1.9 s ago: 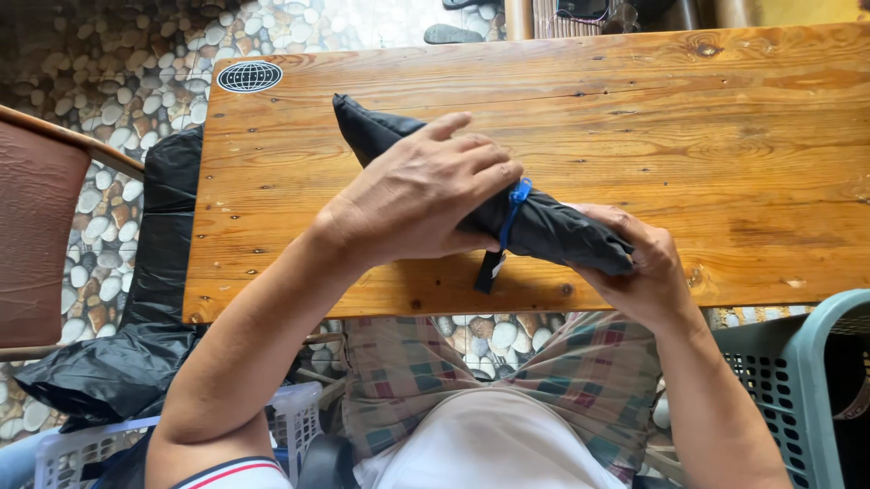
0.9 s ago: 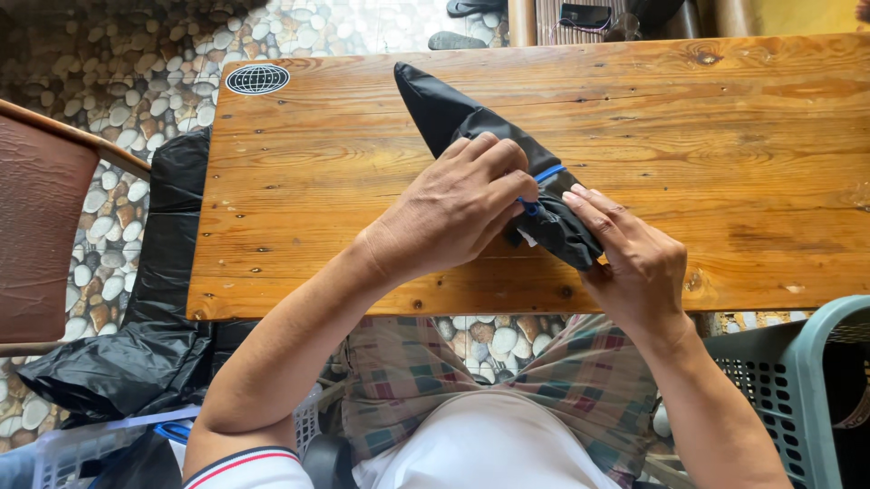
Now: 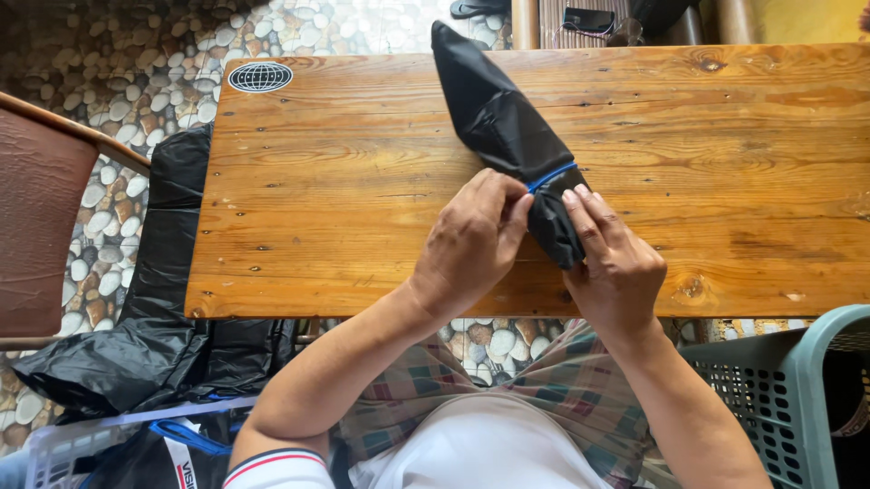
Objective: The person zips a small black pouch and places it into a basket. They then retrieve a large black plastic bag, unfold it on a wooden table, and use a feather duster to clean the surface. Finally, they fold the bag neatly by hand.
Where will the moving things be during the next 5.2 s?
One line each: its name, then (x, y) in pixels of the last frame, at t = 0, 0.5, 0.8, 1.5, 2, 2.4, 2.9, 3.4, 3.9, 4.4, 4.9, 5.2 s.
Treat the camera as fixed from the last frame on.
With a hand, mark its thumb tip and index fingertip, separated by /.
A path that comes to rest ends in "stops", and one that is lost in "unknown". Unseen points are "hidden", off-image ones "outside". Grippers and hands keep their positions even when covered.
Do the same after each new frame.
black pouch with blue zipper: (503, 120) (489, 121) (490, 122) (471, 137) (488, 148) (511, 161) (487, 155) (533, 163) (552, 227) (581, 219) (557, 226) (541, 231)
folded black plastic bag: (560, 220) (579, 231) (580, 241) (564, 233) (579, 231) (585, 246) (576, 220) (654, 152) (588, 184) (608, 170) (564, 179) (549, 189)
left hand: (531, 198)/(528, 203) (508, 190)/(496, 155) (523, 225)/(498, 177) (500, 200)/(471, 168) (520, 235)/(489, 195) (534, 257)/(503, 205) (523, 237)/(491, 204) (518, 254)/(519, 253) (543, 255)/(529, 188) (566, 238)/(557, 178) (541, 220)/(536, 157) (523, 199)/(520, 181)
right hand: (580, 246)/(563, 197) (564, 235)/(586, 203) (559, 242)/(581, 208) (528, 255)/(550, 214) (538, 240)/(555, 215) (535, 253)/(560, 235) (545, 243)/(543, 231) (597, 201)/(600, 186) (599, 227)/(602, 194) (622, 213)/(621, 175) (597, 223)/(595, 183) (573, 225)/(558, 173)

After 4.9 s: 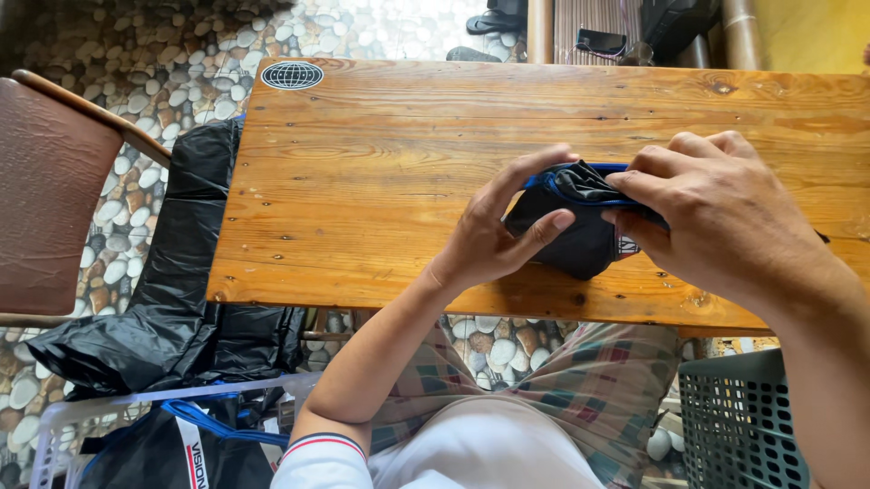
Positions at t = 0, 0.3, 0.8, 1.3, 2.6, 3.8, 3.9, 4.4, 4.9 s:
black pouch with blue zipper: (578, 224) (564, 227) (551, 226) (544, 232) (546, 231) (548, 229) (546, 231) (544, 231) (537, 228)
folded black plastic bag: (585, 182) (573, 188) (548, 181) (541, 188) hidden hidden hidden hidden hidden
left hand: (566, 216)/(564, 156) (550, 195)/(547, 179) (532, 200)/(530, 162) (534, 212)/(522, 195) (531, 194)/(529, 191) (545, 221)/(536, 194) (544, 213)/(536, 193) (544, 214)/(531, 188) (532, 212)/(521, 199)
right hand: (615, 224)/(614, 186) (593, 224)/(581, 174) (566, 201)/(573, 193) (553, 204)/(562, 207) (557, 239)/(562, 188) (550, 223)/(566, 202) (549, 223)/(564, 202) (549, 221)/(565, 199) (543, 222)/(558, 196)

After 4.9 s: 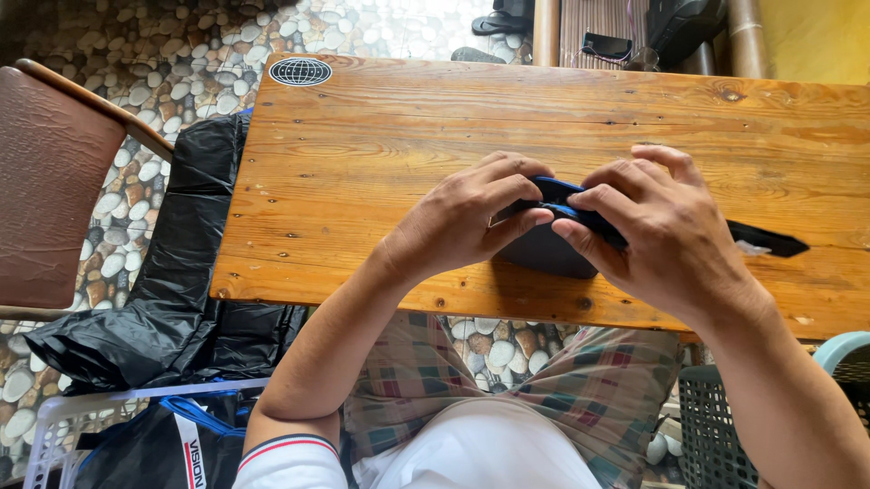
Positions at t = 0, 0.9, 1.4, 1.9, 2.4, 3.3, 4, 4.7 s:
black pouch with blue zipper: (551, 234) (552, 232) (552, 231) (549, 232) (552, 232) (556, 224) (554, 225) (557, 216)
left hand: (547, 218)/(535, 204) (546, 214)/(529, 207) (538, 215)/(531, 209) (523, 206)/(526, 192) (526, 205)/(532, 187) (542, 248)/(537, 174) (536, 205)/(545, 191) (511, 207)/(515, 177)
right hand: (556, 228)/(572, 201) (557, 239)/(560, 203) (550, 223)/(559, 206) (555, 219)/(561, 205) (562, 225)/(555, 166) (566, 204)/(571, 193) (563, 205)/(565, 190) (496, 213)/(507, 174)

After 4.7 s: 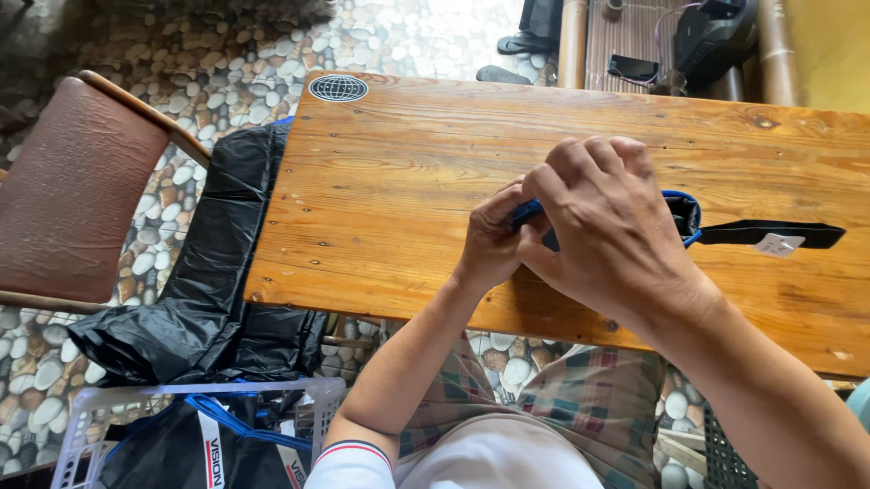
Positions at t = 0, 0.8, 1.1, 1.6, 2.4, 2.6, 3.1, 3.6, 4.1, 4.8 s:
black pouch with blue zipper: (587, 234) (592, 230) (568, 233) (541, 219) (569, 224) (567, 225) stops
left hand: (540, 223)/(546, 193) (541, 207)/(545, 213) (549, 210)/(550, 182) (504, 186)/(511, 176) (590, 219)/(565, 198) (589, 215)/(560, 201) (586, 226)/(567, 203) (592, 223)/(568, 210) stops
right hand: (527, 229)/(540, 191) (524, 187)/(540, 189) (562, 170)/(580, 170) (588, 238)/(604, 191) (598, 226)/(598, 203) (598, 233)/(600, 208) (599, 228)/(601, 215) (605, 235)/(600, 213) (609, 227)/(613, 197) (602, 220)/(602, 187)

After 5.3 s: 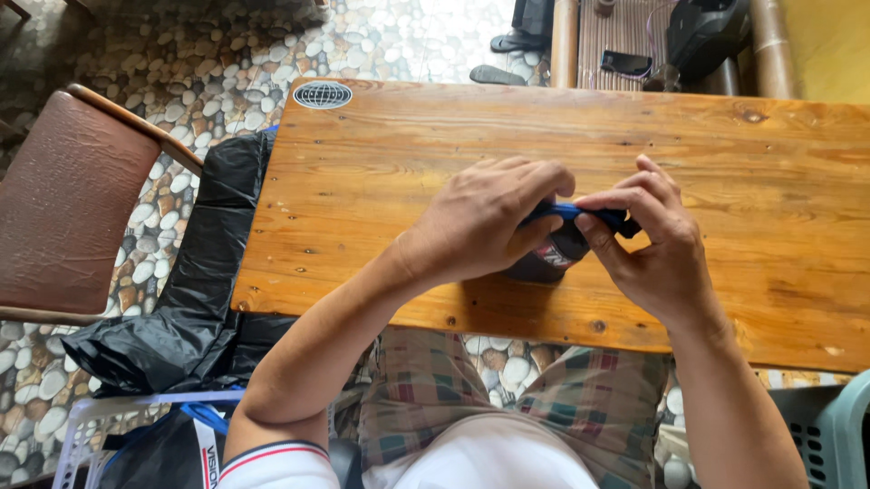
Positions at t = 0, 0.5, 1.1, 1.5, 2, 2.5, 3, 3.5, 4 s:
left hand: (557, 220)/(561, 193) (553, 220)/(560, 188) (547, 215)/(545, 203) (531, 223)/(539, 189) (495, 175)/(501, 183) (500, 192)/(515, 183) (518, 188)/(531, 179) (571, 203)/(574, 191) (589, 190)/(612, 177)
right hand: (579, 217)/(582, 205) (573, 220)/(578, 201) (566, 235)/(571, 195) (559, 220)/(567, 199) (559, 219)/(565, 198) (559, 219)/(566, 197) (556, 219)/(565, 198) (550, 223)/(564, 178) (559, 230)/(580, 210)

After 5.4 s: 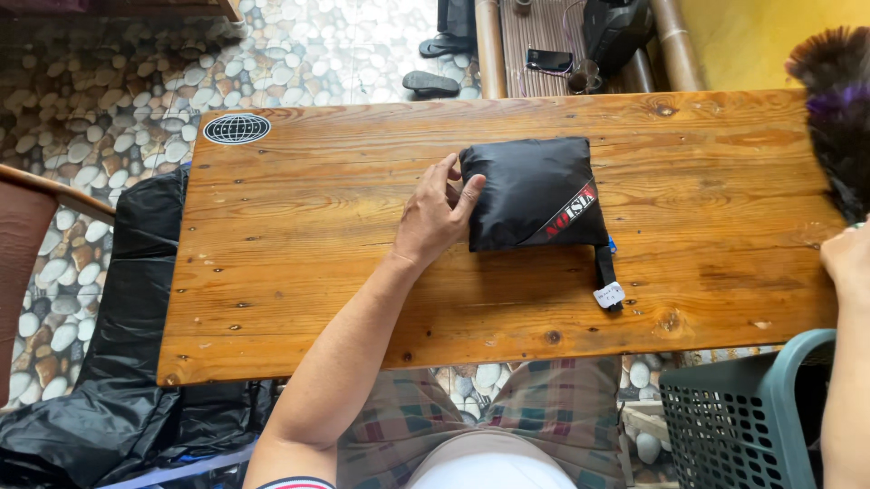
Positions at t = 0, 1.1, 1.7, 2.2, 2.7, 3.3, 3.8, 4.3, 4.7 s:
black pouch with blue zipper: (533, 193) (535, 192) (538, 177) (560, 229) (580, 208) (560, 234) (560, 195) (498, 178) (497, 174)
feather duster: (840, 136) (652, 135) (654, 98) (659, 152) (596, 250) (626, 226) (725, 182) (614, 195) (594, 217)
left hand: (479, 181)/(459, 158) (499, 201)/(459, 160) (517, 212)/(484, 143) (485, 243)/(523, 196) (514, 270)/(524, 212) (527, 284)/(535, 194) (522, 217)/(495, 180) (432, 151)/(447, 158) (411, 147)/(460, 149)
right hand: (842, 230)/(858, 223) (654, 221)/(671, 230) (604, 201)/(618, 191) (720, 285)/(722, 244) (690, 364)/(682, 304) (710, 372)/(712, 308) (744, 354)/(760, 307) (636, 338)/(650, 291) (634, 358)/(612, 354)

